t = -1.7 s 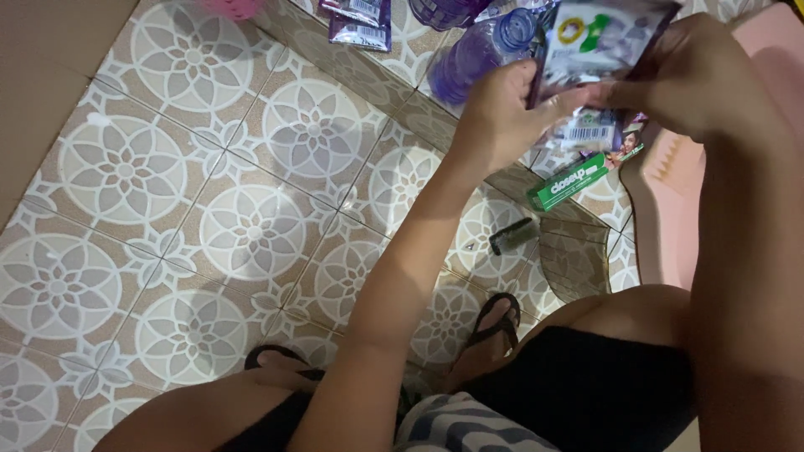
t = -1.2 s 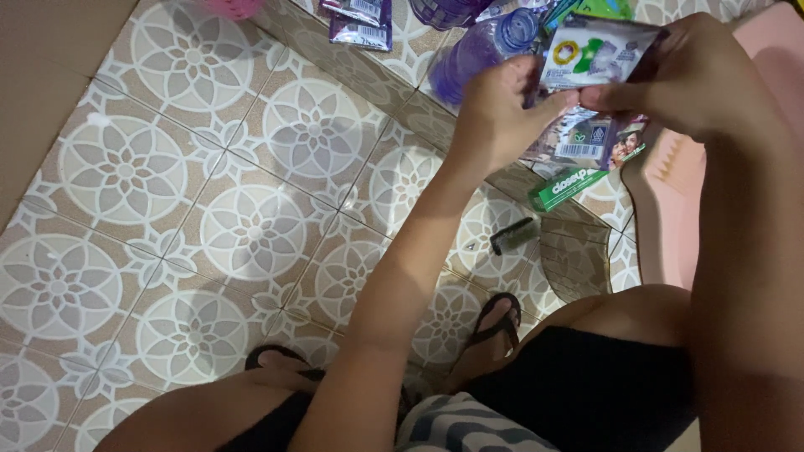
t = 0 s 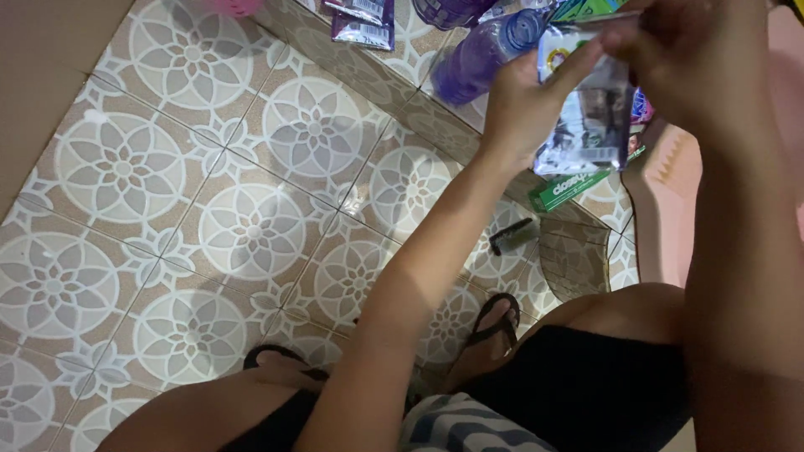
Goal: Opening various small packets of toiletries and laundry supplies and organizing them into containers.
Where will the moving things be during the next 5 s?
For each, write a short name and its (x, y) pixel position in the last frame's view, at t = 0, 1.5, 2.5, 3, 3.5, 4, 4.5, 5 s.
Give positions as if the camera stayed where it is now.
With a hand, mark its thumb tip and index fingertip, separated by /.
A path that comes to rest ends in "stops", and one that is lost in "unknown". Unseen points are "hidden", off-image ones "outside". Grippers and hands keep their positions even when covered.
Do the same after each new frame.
silver and purple foil sachet: (587, 98) (594, 85) (595, 68) (594, 88) (590, 61) (556, 49) (576, 79) (564, 106)
left hand: (593, 53)/(597, 51) (582, 25)/(596, 24) (546, 32)/(575, 20) (517, 47)/(501, 77) (558, 88)/(562, 96) (543, 109)/(535, 112) (554, 138)/(527, 148) (559, 114)/(518, 141)
right hand: (618, 42)/(635, 15) (629, 6)/(620, 4) (635, 1)/outside (609, 14)/(611, 6) (644, 16)/(650, 1) (560, 117)/(569, 103) (576, 96)/(591, 87) (578, 102)/(594, 80)

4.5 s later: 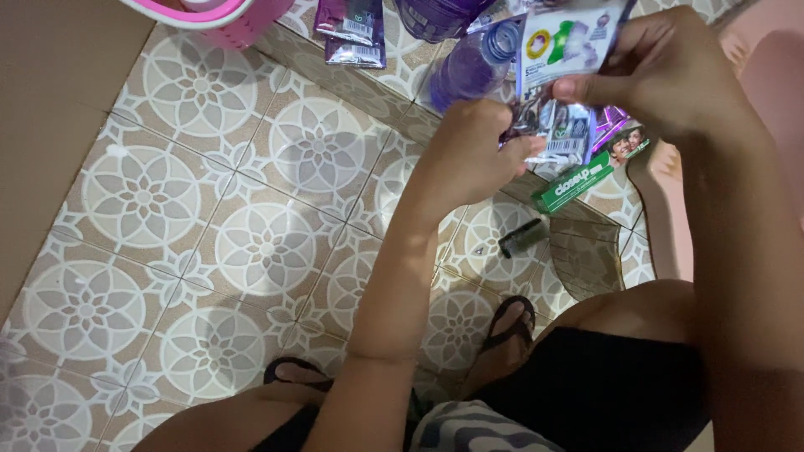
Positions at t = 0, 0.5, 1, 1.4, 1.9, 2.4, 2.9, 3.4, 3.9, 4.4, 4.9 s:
silver and purple foil sachet: (565, 82) (557, 108) (557, 123) (590, 105) (591, 98) (594, 112) (577, 41) outside stops
silver and purple foil sachet: (347, 18) (347, 18) (347, 18) (347, 18) (347, 18) (347, 18) (347, 18) (347, 18) (347, 18) outside outside
pink-handled scissors: (506, 124) (506, 124) (506, 124) (506, 124) (506, 124) (506, 124) (506, 124) (506, 124) (514, 117) (505, 94) (562, 50)
left hand: (544, 143)/(519, 153) (550, 118)/(511, 146) (557, 89)/(554, 99) (578, 65)/(558, 100) (546, 32)/(562, 33) (534, 36)/(559, 34) (538, 65)/(524, 43) outside outside outside outside
right hand: (564, 99)/(579, 89) (568, 105)/(583, 82) (578, 82)/(588, 72) (596, 65)/(597, 29) (573, 27)/(561, 22) (545, 36)/(542, 33) outside (525, 15)/outside (489, 103)/(498, 90) (495, 117)/(517, 84) (580, 56)/(554, 42)

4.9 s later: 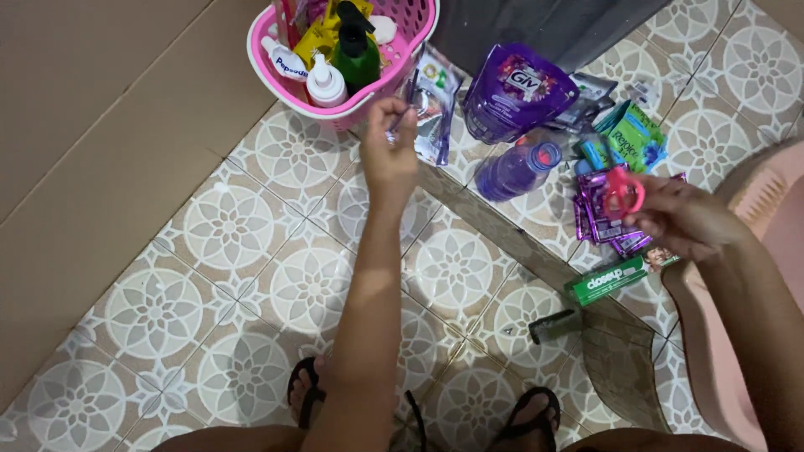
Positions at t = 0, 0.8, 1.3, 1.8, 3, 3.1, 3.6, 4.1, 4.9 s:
silver and purple foil sachet: (430, 95) (629, 200) (604, 247) (592, 248) (595, 249) (598, 251) (621, 250) (631, 197) (626, 179)
pink-handled scissors: (621, 191) (710, 182) (653, 211) (643, 227) (612, 214) (600, 210) (598, 200) (593, 203) (582, 208)
left hand: (413, 110)/(406, 108) (559, 208)/(549, 203) (585, 214)/(587, 217) (587, 224)/(580, 225) (590, 225)/(579, 224) (592, 228)/(583, 229) (610, 225)/(606, 229) (631, 193)/(630, 190) (618, 175)/(656, 195)
right hand: (638, 193)/(616, 179) (684, 198)/(697, 167) (635, 233)/(641, 208) (670, 248)/(643, 213) (624, 234)/(615, 209) (610, 224)/(620, 199) (626, 191)/(627, 185) (650, 198)/(648, 202) (657, 192)/(671, 179)

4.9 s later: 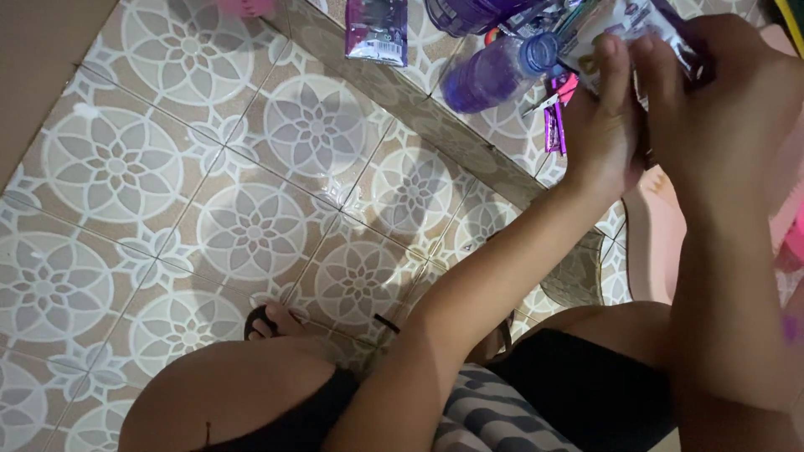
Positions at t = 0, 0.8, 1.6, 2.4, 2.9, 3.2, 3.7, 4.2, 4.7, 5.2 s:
silver and purple foil sachet: (632, 50) (627, 52) (630, 51) (626, 51) (623, 53) (620, 53) (618, 53) (619, 65) (617, 64) (612, 67)
left hand: (606, 50)/(639, 78) (609, 44)/(632, 39) (612, 44)/(640, 83) (604, 48)/(639, 59) (603, 48)/(632, 44) (601, 45)/(633, 43) (600, 46)/(633, 62) (620, 33)/(630, 32) (598, 33)/(630, 18) (571, 46)/(615, 30)
right hand: (663, 71)/(683, 52) (672, 60)/(682, 52) (682, 59)/(681, 63) (671, 56)/(670, 58) (669, 56)/(659, 50) (663, 53)/(657, 49) (670, 54)/(657, 49) (674, 51)/(661, 43) (669, 45)/(657, 45) (667, 49)/(660, 44)

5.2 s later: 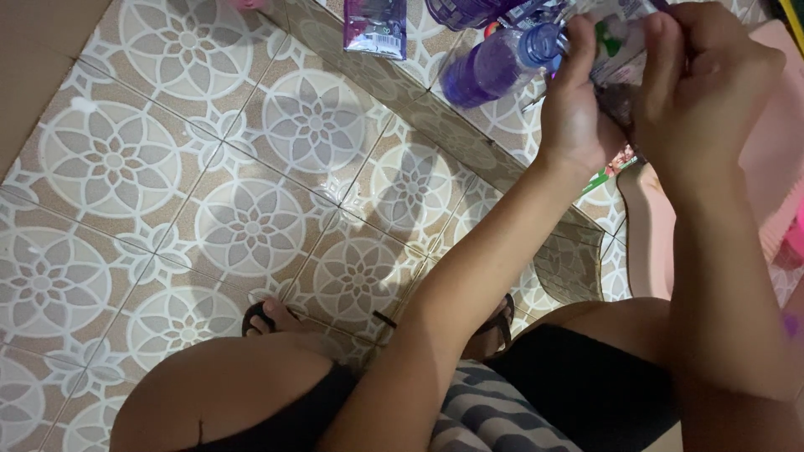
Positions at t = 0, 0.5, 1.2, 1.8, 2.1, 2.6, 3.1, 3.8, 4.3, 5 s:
silver and purple foil sachet: (616, 60) (621, 63) (698, 38) (671, 54) (663, 69) (647, 91) (634, 86) (622, 86) stops
left hand: (574, 38)/(619, 23) (574, 52)/(617, 34) (649, 95)/(649, 38) (639, 92)/(605, 114) (640, 112)/(613, 97) (641, 112)/(629, 95) (642, 91)/(649, 81) (634, 61)/(655, 48) (629, 55)/(645, 66) (599, 43)/(636, 50)
right hand: (672, 41)/(665, 37) (686, 43)/(673, 27) (742, 34)/outside (649, 102)/(650, 102) (643, 127)/(651, 93) (655, 109)/(662, 96) (670, 79)/(678, 88) (657, 65)/(673, 87) (662, 59)/(673, 71) (654, 64)/(676, 85)

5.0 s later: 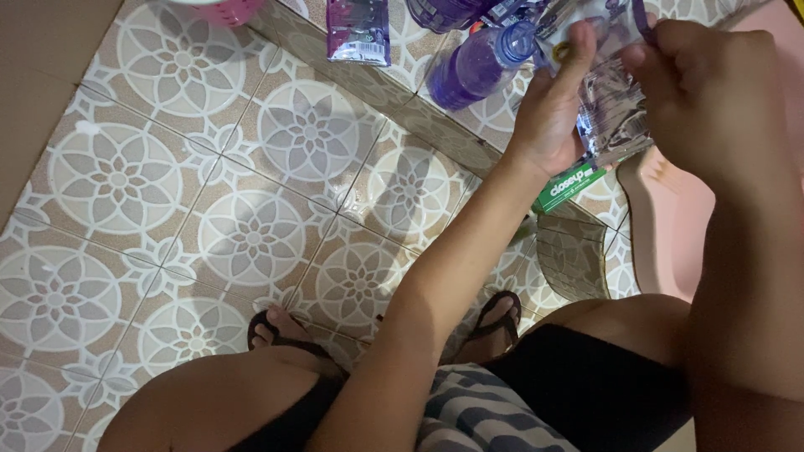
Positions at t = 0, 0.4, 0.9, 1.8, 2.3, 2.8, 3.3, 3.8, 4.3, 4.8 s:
silver and purple foil sachet: (605, 78) (603, 79) (599, 80) (599, 84) (638, 64) (654, 45) (641, 60) (648, 68) (644, 81) (614, 109)
left hand: (574, 36)/(614, 38) (580, 37)/(610, 25) (579, 24)/(605, 6) (546, 48)/(598, 28) (573, 62)/(607, 57) (626, 94)/(610, 87) (621, 87)/(607, 116) (614, 89)/(596, 107) (619, 94)/(587, 106) (605, 112)/(592, 103)
right hand: (628, 52)/(653, 71) (632, 55)/(655, 78) (630, 55)/(652, 73) (627, 52)/(647, 69) (673, 40)/(666, 52) (638, 109)/(640, 72) (647, 88)/(650, 90) (637, 110)/(644, 83) (628, 104)/(636, 81) (614, 124)/(649, 116)

